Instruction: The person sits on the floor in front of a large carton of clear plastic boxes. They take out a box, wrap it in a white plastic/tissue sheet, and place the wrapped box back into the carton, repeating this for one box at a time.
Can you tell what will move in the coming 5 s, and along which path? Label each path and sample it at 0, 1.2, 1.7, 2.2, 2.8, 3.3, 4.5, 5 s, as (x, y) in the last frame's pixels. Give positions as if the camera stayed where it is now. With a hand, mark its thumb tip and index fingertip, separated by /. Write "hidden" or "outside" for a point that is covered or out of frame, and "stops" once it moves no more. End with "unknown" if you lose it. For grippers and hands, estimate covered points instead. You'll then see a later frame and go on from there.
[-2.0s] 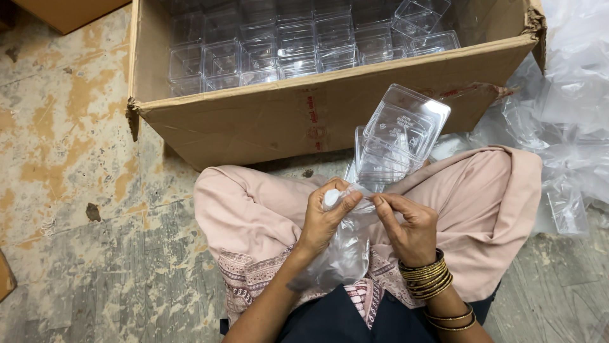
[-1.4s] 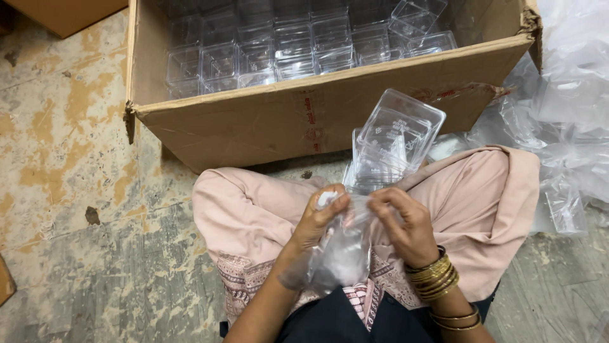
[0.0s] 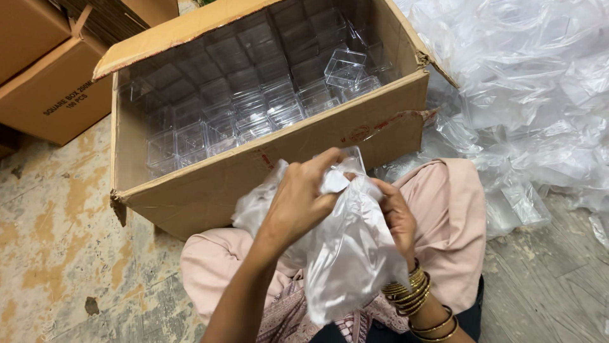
clear square plastic box: (348, 181) (519, 16) hidden hidden hidden hidden hidden hidden
clear square plastic box: (322, 183) (322, 183) (322, 183) (322, 183) (322, 183) (329, 173) (324, 274) (479, 32)
bunch of thin plastic bags: (271, 205) (299, 256) (302, 258) (284, 272) (301, 285) (269, 206) (306, 260) (316, 257)
thin translucent plastic bag: (352, 248) (524, 16) hidden hidden hidden hidden hidden hidden
thin translucent plastic bag: hidden hidden hidden (302, 259) (318, 263) (360, 203) (325, 272) (485, 31)
left hand: (336, 187)/(343, 163) (305, 226)/(306, 223) (298, 237)/(303, 232) (301, 238)/(311, 233) (314, 232)/(319, 226) (327, 211)/(331, 179) (329, 206)/(332, 208) (310, 207)/(319, 213)
right hand: (364, 210)/(369, 181) (553, 2)/outside (471, 99)/(487, 89) (329, 228)/(327, 228) (341, 228)/(343, 223) (376, 213)/(374, 181) (360, 234)/(356, 245) outside

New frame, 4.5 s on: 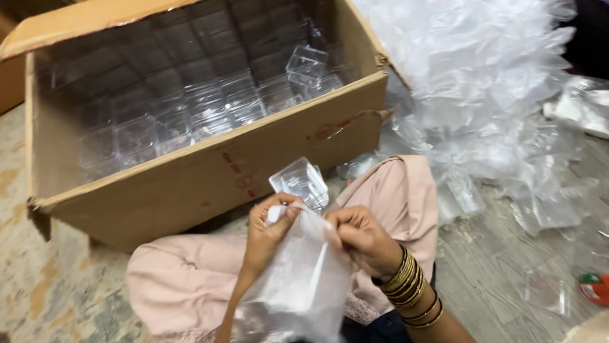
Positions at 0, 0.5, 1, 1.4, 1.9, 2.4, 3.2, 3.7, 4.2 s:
clear square plastic box: (300, 274) (433, 39) (299, 229) (302, 216) (276, 243) (274, 239) (282, 242) (504, 29) hidden
bunch of thin plastic bags: (278, 262) (287, 257) (285, 284) (267, 282) (267, 297) (262, 297) (276, 295) (286, 277) (285, 263)
thin translucent plastic bag: (300, 272) (437, 39) (301, 226) (293, 215) (272, 243) (269, 242) (279, 242) (504, 29) hidden
left hand: (300, 204)/(303, 207) (280, 206)/(289, 212) (284, 239)/(288, 208) (262, 244)/(270, 206) (264, 262)/(265, 212) (277, 266)/(264, 208) (283, 273)/(261, 206) (265, 239)/(272, 225) (261, 223)/(277, 215)
right hand: (333, 231)/(330, 242) (480, 10)/(473, 11) (346, 214)/(336, 219) (309, 247)/(314, 201) (287, 274)/(296, 231) (283, 274)/(275, 215) (292, 279)/(286, 218) (476, 48)/(525, 13) (386, 117)/(398, 92)

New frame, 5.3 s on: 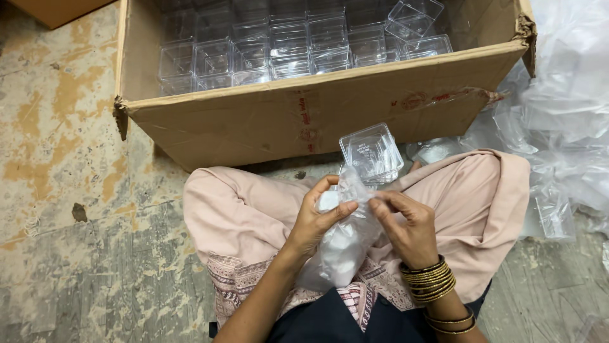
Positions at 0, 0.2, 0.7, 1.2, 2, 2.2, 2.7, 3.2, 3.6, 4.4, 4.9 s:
clear square plastic box: (370, 154) (370, 154) (370, 154) (370, 154) (370, 154) (370, 150) (375, 155) (365, 193) (357, 228) hidden hidden
bunch of thin plastic bags: (335, 244) (336, 240) (334, 243) (335, 242) (337, 242) (298, 180) (308, 176) (350, 215) (348, 226) (354, 224) (341, 232)
thin translucent plastic bag: (354, 212) (352, 215) (352, 215) (353, 215) (393, 206) (372, 197) (371, 202) (366, 206) (360, 226) hidden hidden
left hand: (350, 202)/(348, 191) (347, 191)/(344, 192) (350, 197)/(350, 192) (351, 198)/(351, 195) (364, 213)/(368, 203) (366, 169)/(361, 123) (394, 162)/(371, 133) (372, 159)/(368, 165) (366, 180)/(363, 183) (342, 197)/(355, 173) (336, 205)/(353, 171)
right hand: (375, 204)/(374, 195) (375, 201)/(373, 197) (373, 200)/(370, 195) (370, 205)/(368, 198) (424, 200)/(424, 176) (406, 177)/(405, 159) (402, 182)/(404, 168) (399, 190)/(393, 171) (393, 206)/(385, 182) outside (393, 175)/(389, 180)

